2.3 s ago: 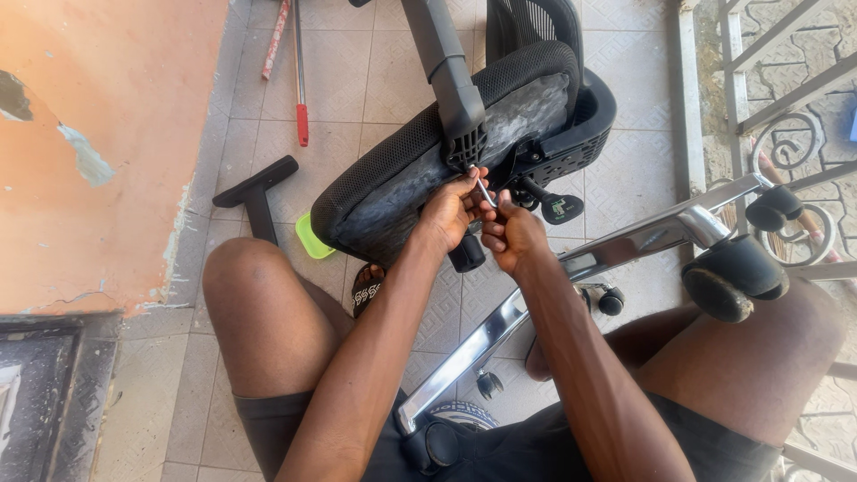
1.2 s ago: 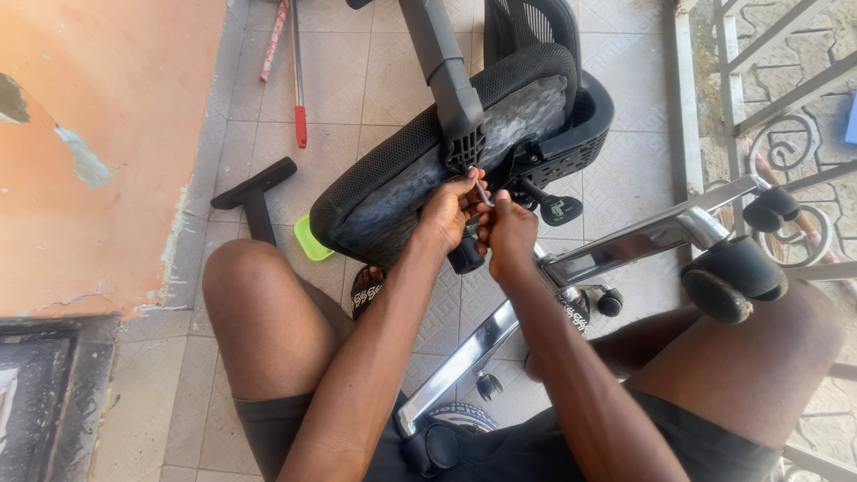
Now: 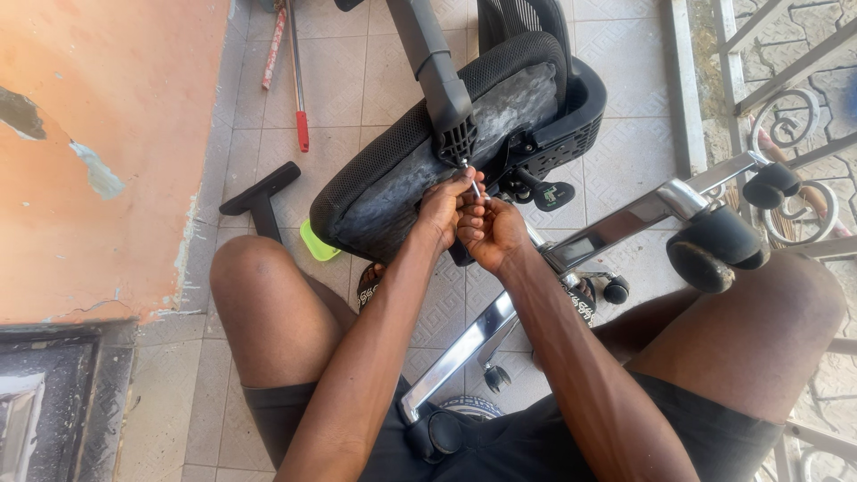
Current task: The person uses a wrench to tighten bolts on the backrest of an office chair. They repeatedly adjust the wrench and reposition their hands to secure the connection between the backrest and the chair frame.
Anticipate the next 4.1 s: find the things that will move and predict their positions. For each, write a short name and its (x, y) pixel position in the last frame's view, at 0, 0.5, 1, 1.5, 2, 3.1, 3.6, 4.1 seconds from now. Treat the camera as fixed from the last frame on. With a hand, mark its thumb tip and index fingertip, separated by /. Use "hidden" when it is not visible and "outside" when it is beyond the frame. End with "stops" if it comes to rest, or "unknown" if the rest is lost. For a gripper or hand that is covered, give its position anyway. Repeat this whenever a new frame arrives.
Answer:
left hand: (472, 168)/(481, 179) (475, 171)/(477, 178) (471, 167)/(473, 173) (464, 164)/(479, 163) (467, 164)/(474, 165) stops
right hand: (482, 201)/(482, 203) (474, 193)/(477, 206) (471, 210)/(477, 205) (478, 195)/(471, 194) (483, 189)/(469, 191) (484, 182)/(475, 201) (482, 191)/(476, 192) (475, 196)/(468, 210)

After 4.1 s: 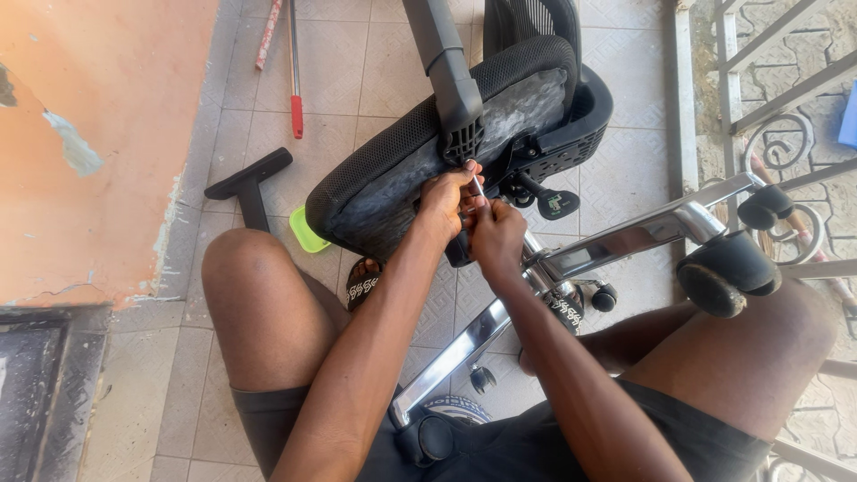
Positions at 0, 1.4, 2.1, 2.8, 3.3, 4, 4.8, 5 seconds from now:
silver Allen wrench: (479, 187) (474, 193) (477, 193) (480, 187) (479, 187) (475, 178) (494, 210) (502, 199)
left hand: (470, 164)/(476, 171) (471, 166)/(474, 171) (472, 165)/(480, 175) (469, 167)/(482, 174) (471, 169)/(481, 172) (455, 118)/(430, 122) (477, 153)/(425, 105) (478, 158)/(427, 111)
right hand: (480, 204)/(472, 218) (475, 205)/(482, 215) (486, 198)/(472, 218) (482, 203)/(471, 222) (489, 199)/(479, 217) (493, 195)/(478, 192) (503, 200)/(520, 200) (501, 200)/(517, 199)

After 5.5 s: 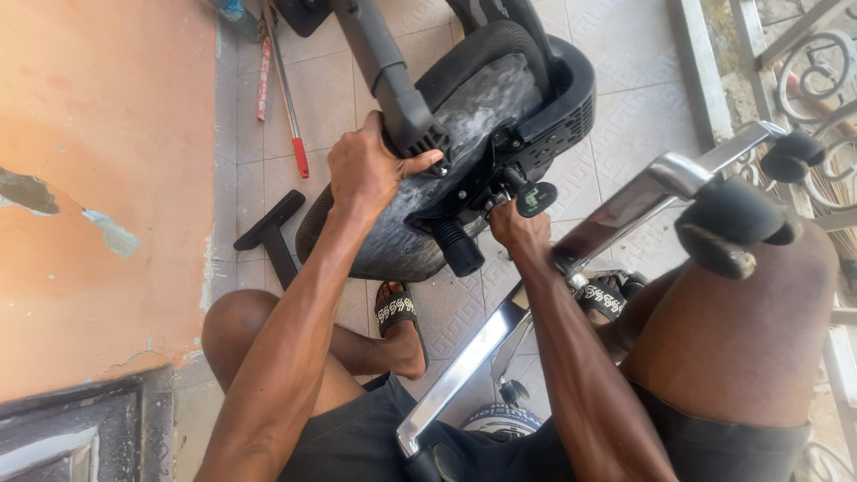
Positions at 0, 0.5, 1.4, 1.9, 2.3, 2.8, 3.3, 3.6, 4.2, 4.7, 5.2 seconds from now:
black office chair with chrome base: (453, 163) (443, 179) (449, 183) (438, 187) (434, 188) (459, 189) (460, 184) (466, 186) (465, 178) stops
silver Allen wrench: (502, 195) (490, 193) (470, 204) (473, 204) (467, 207) (433, 201) (415, 196) (417, 191) (415, 192) (419, 192) (424, 191)
left hand: (443, 159)/(395, 136) (429, 145)/(374, 131) (421, 144)/(368, 141) (410, 169)/(361, 161) (404, 169)/(358, 158) (397, 165)/(378, 144) (388, 180)/(373, 136) (386, 182)/(363, 147) (397, 202)/(407, 205) (410, 183)/(428, 190) (417, 181)/(432, 184)
right hand: (507, 208)/(522, 205) (487, 209)/(503, 219) (484, 219)/(495, 218) (480, 221)/(491, 206) (474, 225)/(487, 221) (432, 207)/(448, 224) (424, 197)/(415, 211) (430, 194)/(420, 208) (431, 187)/(427, 191) (430, 202)/(435, 195) (433, 184)/(439, 207)

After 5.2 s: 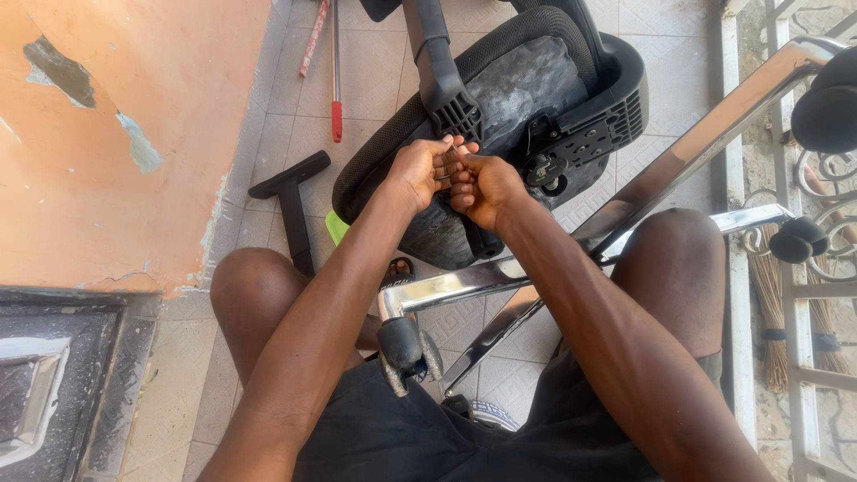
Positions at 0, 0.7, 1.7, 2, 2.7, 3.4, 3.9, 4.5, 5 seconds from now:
silver Allen wrench: (453, 147) (446, 151) (455, 155) (454, 154) (475, 125) (480, 122) (481, 116) (474, 133) (485, 115)
left hand: (449, 136)/(462, 142) (457, 143)/(466, 150) (456, 61)/(447, 77) (454, 59)/(445, 78) (445, 54)/(439, 71) (433, 52)/(431, 79) (437, 50)/(435, 76) (450, 78)/(414, 73) (459, 121)/(451, 130)
right hand: (462, 143)/(463, 164) (445, 161)/(441, 169) (447, 163)/(459, 174) (450, 153)/(451, 165) (483, 135)/(469, 142) (488, 135)/(485, 133) (477, 124)/(487, 141) (476, 138)/(473, 132) (484, 127)/(474, 140)

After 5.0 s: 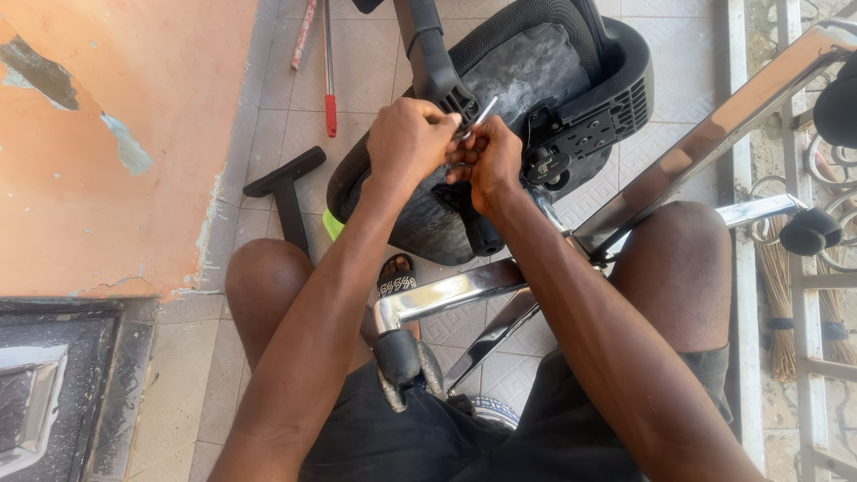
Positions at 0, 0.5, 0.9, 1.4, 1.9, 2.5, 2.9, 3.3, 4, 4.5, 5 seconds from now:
silver Allen wrench: (483, 112) (476, 123) (479, 131) (479, 128) (485, 141) (484, 138) (487, 132) (480, 141) (489, 141) (497, 141) (488, 137)
left hand: (455, 120)/(447, 129) (480, 117)/(474, 135) (481, 114)/(484, 125) (480, 113)/(477, 130) (477, 114)/(483, 129) (481, 123)/(484, 129) (478, 118)/(491, 131) (480, 117)/(482, 148) (485, 121)/(490, 130) (482, 121)/(484, 135) (483, 139)/(479, 164)
right hand: (482, 126)/(471, 139) (485, 133)/(476, 151) (487, 133)/(475, 152) (483, 129)/(471, 149) (520, 130)/(482, 157) (517, 136)/(470, 141) (512, 125)/(492, 145) (500, 126)/(484, 151) (517, 145)/(484, 169) (501, 135)/(503, 144) (518, 124)/(495, 147)

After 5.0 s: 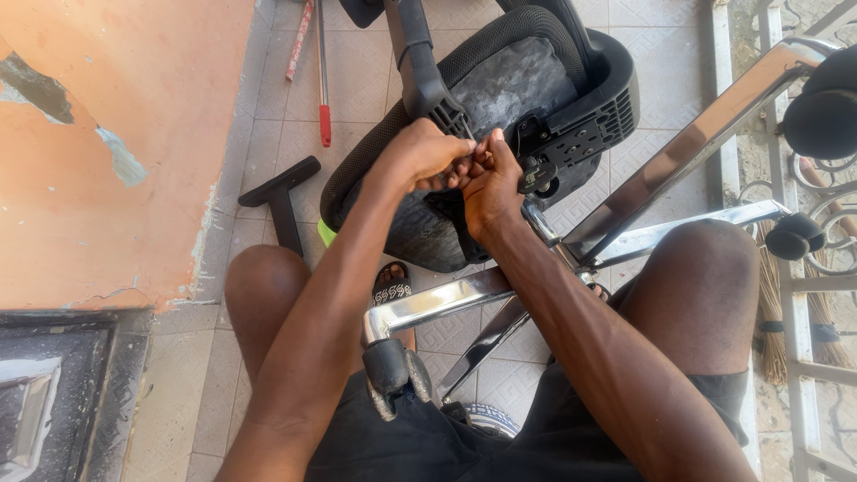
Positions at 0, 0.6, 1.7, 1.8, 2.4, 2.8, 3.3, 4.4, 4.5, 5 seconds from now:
silver Allen wrench: (473, 141) (476, 136) (457, 192) (449, 196) (462, 164) stops
left hand: (468, 142)/(465, 167) (452, 135)/(446, 153) (432, 65)/(428, 57) (432, 67)/(428, 59) (431, 63)/(421, 65) stops
right hand: (502, 126)/(481, 150) (483, 136)/(471, 150) (461, 183)/(450, 187) (473, 189)/(460, 193) (470, 170)/(463, 180) (475, 167)/(469, 173) (473, 167)/(470, 172) (473, 161)/(463, 175) (471, 158)/(460, 159) (466, 157)/(466, 164)

